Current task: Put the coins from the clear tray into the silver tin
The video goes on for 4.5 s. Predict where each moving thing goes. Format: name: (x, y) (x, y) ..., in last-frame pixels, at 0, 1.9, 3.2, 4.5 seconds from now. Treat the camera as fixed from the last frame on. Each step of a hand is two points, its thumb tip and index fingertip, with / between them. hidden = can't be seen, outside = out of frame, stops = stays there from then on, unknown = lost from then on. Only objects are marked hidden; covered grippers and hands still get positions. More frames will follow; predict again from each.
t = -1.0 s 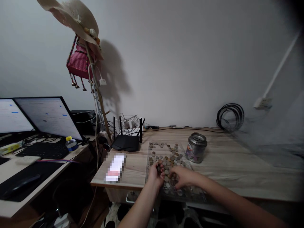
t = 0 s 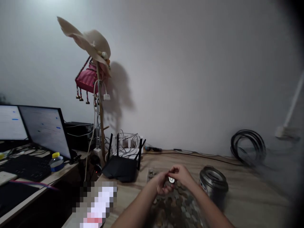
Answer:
left hand: (173, 173)/(173, 182) (166, 172)/(171, 176) unknown
right hand: (167, 173)/(169, 174) (191, 202)/(188, 205) (175, 175)/(171, 174) (187, 171)/(185, 168)

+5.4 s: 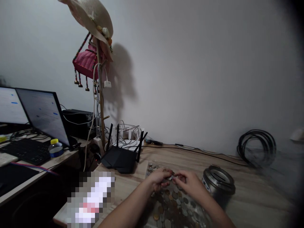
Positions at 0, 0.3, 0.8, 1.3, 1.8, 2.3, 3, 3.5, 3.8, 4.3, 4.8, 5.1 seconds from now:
handful of coins: (165, 181) (165, 181) (165, 179) (166, 180) (164, 180) (165, 179) (166, 180) (163, 180) (164, 178) (166, 182) (161, 174) (161, 174)
silver coin: (171, 177) (174, 175) (218, 173) hidden hidden hidden hidden hidden hidden hidden hidden hidden
silver coin: hidden hidden hidden (174, 175) (207, 162) (216, 166) hidden hidden hidden hidden hidden hidden
left hand: (173, 173)/(173, 172) (173, 173)/(174, 175) (171, 173)/(171, 173) (174, 173)/(172, 175) (171, 174)/(174, 177) (171, 171)/(173, 175) (169, 167)/(175, 177) (171, 174)/(174, 176) (166, 165)/(176, 175) (168, 165)/(175, 177) (160, 163)/(167, 167) (160, 162)/(167, 166)
right hand: (177, 175)/(176, 176) (177, 174)/(176, 175) (221, 174)/(220, 175) (187, 171)/(184, 168) (208, 165)/(207, 162) (219, 166)/(218, 163) (175, 172)/(172, 173) (219, 171)/(219, 171) (206, 166)/(205, 165) (174, 177)/(172, 177) (221, 172)/(218, 170) (220, 167)/(218, 163)

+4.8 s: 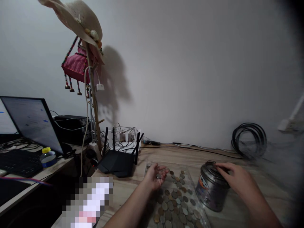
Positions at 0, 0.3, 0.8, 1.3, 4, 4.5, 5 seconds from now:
left hand: (158, 163)/(165, 167) (157, 162)/(165, 166) (158, 161)/(170, 168) (163, 165)/(170, 169) (176, 215)/(173, 226) outside outside
right hand: (217, 167)/(215, 166) (215, 163)/(213, 159) (166, 183)/(160, 181) (221, 166)/(218, 164) outside outside outside

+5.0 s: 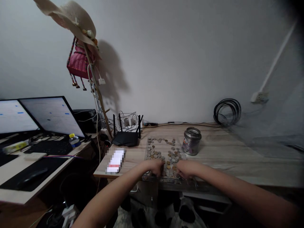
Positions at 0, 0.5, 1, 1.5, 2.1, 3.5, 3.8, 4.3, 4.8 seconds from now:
handful of coins: hidden (161, 165) (153, 161) (155, 159) (157, 160) (157, 160) (157, 159) (158, 160) (159, 141)
left hand: (160, 176)/(162, 171) (162, 156)/(168, 158) (153, 154)/(153, 153) (154, 155)/(154, 154) (155, 156)/(155, 154) (157, 156)/(157, 153) (157, 156)/(157, 153) (158, 156)/(158, 154) (162, 138)/(163, 137)
right hand: (188, 178)/(186, 179) (169, 161)/(167, 161) (179, 180)/(171, 172) (177, 180)/(171, 176) (172, 179)/(166, 177) (183, 178)/(179, 177) (188, 179)/(181, 174) (185, 176)/(181, 175) (163, 135)/(164, 135)

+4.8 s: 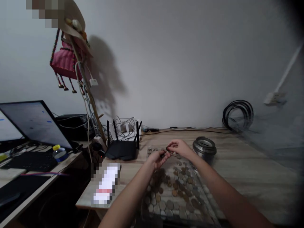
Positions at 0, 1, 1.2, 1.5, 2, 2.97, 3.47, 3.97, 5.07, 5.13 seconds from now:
silver coin: hidden (167, 153) (168, 150) (170, 151) (201, 139) hidden hidden hidden hidden hidden
right hand: (168, 149)/(168, 149) (198, 136)/(194, 133) (169, 151)/(167, 148) (169, 153)/(166, 151) (202, 139)/(201, 141) unknown

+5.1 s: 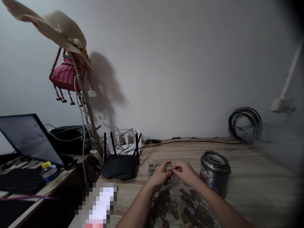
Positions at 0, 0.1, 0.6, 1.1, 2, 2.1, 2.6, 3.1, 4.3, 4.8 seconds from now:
handful of coins: (168, 174) (168, 176) (163, 175) (170, 178) (165, 176) (167, 176) (168, 180) (165, 178) (162, 176) (165, 180)
silver coin: (170, 168) (171, 169) (217, 159) hidden hidden hidden hidden hidden hidden hidden
left hand: (174, 172)/(172, 163) (174, 172)/(173, 164) (166, 171)/(169, 167) (175, 176)/(176, 166) (168, 174)/(171, 169) (170, 175)/(172, 167) (171, 178)/(173, 170) (172, 174)/(172, 174) (168, 170)/(171, 169) (164, 160)/(175, 170)
right hand: (170, 169)/(170, 175) (172, 168)/(172, 172) (219, 158)/(220, 160) (178, 168)/(176, 169) (211, 153)/(211, 151) (204, 153)/(203, 151) (181, 165)/(179, 166) (214, 157)/(216, 158) (213, 153)/(211, 152) (180, 168)/(178, 169)

